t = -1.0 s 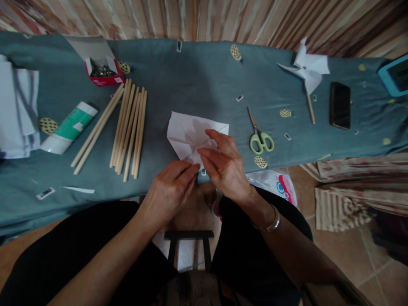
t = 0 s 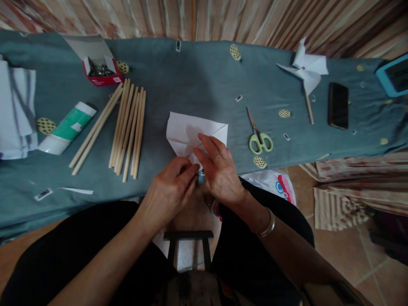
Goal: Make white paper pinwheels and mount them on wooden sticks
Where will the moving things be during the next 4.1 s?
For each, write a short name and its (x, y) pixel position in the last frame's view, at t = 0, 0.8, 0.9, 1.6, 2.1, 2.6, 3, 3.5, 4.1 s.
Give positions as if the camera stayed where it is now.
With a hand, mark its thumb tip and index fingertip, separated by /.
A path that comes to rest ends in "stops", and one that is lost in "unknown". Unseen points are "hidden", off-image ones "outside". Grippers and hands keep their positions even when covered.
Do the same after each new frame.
white paper pinwheel without a stick: (194, 141) (194, 143) (197, 145) (198, 144) (197, 143) (196, 143) (194, 142) (190, 143) (204, 151)
left hand: (195, 176)/(199, 168) (195, 175)/(199, 170) (195, 175)/(199, 170) (195, 175)/(199, 169) (193, 175)/(198, 168) (187, 174)/(194, 167) (172, 162)/(183, 152) (199, 179)/(205, 171) (199, 188)/(204, 184)
right hand: (200, 164)/(191, 153) (213, 160)/(200, 138) (224, 150)/(214, 125) (217, 120)/(214, 103) (217, 121)/(209, 114) (214, 125)/(210, 126) (218, 124)/(213, 131) (219, 124)/(212, 129) (240, 145)/(224, 135)

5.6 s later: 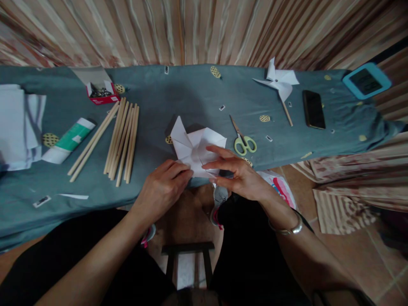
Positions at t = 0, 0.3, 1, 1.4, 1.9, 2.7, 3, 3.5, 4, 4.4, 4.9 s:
white paper pinwheel without a stick: (198, 154) (197, 152) (195, 151) (193, 150) (192, 150) (192, 150) (192, 149) (191, 148) (191, 149) (191, 150) (196, 151)
left hand: (189, 177)/(192, 175) (189, 177)/(193, 175) (186, 179)/(195, 169) stops
right hand: (212, 178)/(202, 169) (207, 169)/(202, 169) (199, 156)/(197, 158) (197, 154)/(197, 155) (199, 155)/(195, 155) (202, 157)/(191, 154) (201, 161)/(190, 154) (198, 165)/(186, 154) (199, 156)/(190, 158) (200, 156)/(192, 158) (216, 141)/(204, 128)

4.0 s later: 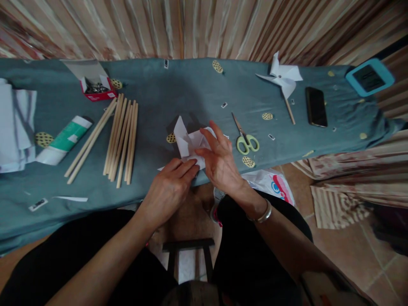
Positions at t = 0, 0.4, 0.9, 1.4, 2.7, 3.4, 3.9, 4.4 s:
left hand: (193, 176)/(199, 168) (193, 176)/(199, 168) (193, 175)/(199, 167) (181, 171)/(190, 165) (183, 177)/(190, 173) (186, 178)/(190, 173) (193, 176)/(194, 176) (193, 176)/(195, 173)
right hand: (201, 155)/(192, 157) (202, 155)/(194, 157) (219, 140)/(206, 126) (217, 140)/(212, 128) (222, 164)/(206, 156) (202, 175)/(198, 178) (203, 172)/(196, 177) (207, 166)/(202, 167)

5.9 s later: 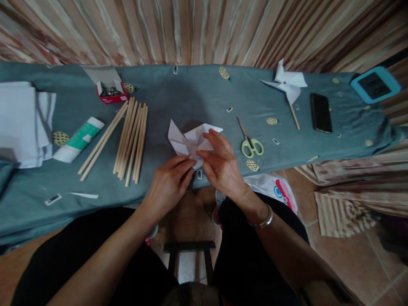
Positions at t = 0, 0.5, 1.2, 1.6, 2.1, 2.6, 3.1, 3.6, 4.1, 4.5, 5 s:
white paper pinwheel without a stick: (193, 149) (194, 148) (193, 148) (193, 147) (193, 150) (192, 149) (191, 149) (191, 151) (188, 153) (188, 156) (181, 159)
wooden stick: (142, 144) (142, 144) (142, 144) (142, 144) (142, 144) (144, 134) (152, 136) stops
left hand: (192, 169)/(197, 164) (192, 167)/(198, 163) (192, 167)/(198, 164) (195, 167)/(199, 163) (172, 154)/(173, 149) (169, 147)/(164, 137) (169, 147)/(176, 148) (174, 146)/(185, 144) (141, 136)/(179, 147) (151, 153)/(184, 144) (181, 163)/(177, 151)
right hand: (206, 158)/(195, 156) (203, 158)/(194, 155) (201, 158)/(193, 155) (200, 160)/(192, 155) (197, 165)/(190, 155) (196, 160)/(191, 157) (196, 156)/(192, 157) (197, 160)/(190, 158) (178, 188)/(186, 153) (179, 194)/(186, 156) (176, 199)/(181, 163)

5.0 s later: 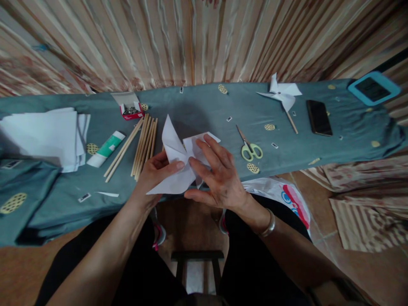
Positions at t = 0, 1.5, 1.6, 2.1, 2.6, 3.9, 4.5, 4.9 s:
white paper pinwheel without a stick: (187, 161) (185, 163) (185, 163) (186, 164) (187, 162) (106, 121) (3, 120) outside
left hand: (187, 163)/(184, 154) (191, 164)/(186, 158) (191, 164)/(185, 158) (193, 168)/(189, 158) (194, 166)/(188, 159) (110, 125)/(100, 124) (14, 122)/(0, 126) outside
right hand: (184, 195)/(187, 165) (186, 184)/(183, 169) (187, 184)/(184, 169) (192, 182)/(184, 169) (190, 182)/(185, 167) (199, 138)/(193, 137) (143, 123)/(143, 127) (130, 111)/(133, 112)

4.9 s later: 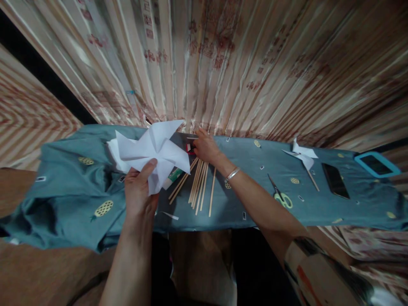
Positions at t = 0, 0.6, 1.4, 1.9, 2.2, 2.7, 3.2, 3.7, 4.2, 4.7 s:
white paper pinwheel without a stick: (156, 156) (157, 156) (161, 157) (162, 157) (162, 157) (162, 158) (162, 158) (181, 161) (225, 170) (233, 169)
small metal thumbtack: hidden hidden hidden hidden hidden hidden (195, 142) (221, 161) (250, 189) (243, 187)
left hand: (163, 159)/(152, 160) (161, 160)/(152, 159) (166, 161)/(155, 160) (166, 161)/(157, 160) (166, 160)/(157, 160) (166, 160)/(157, 161) (166, 161)/(157, 162) (187, 165)/(177, 162) (230, 173)/(220, 168) (237, 173)/(229, 166)
right hand: (195, 148)/(194, 148) (194, 146)/(193, 147) (192, 147)/(191, 147) (191, 147)/(191, 147) (191, 146)/(191, 147) (189, 148)/(190, 149) (196, 144)/(193, 144) (223, 164)/(222, 166) (253, 192)/(250, 190) (245, 189)/(241, 187)

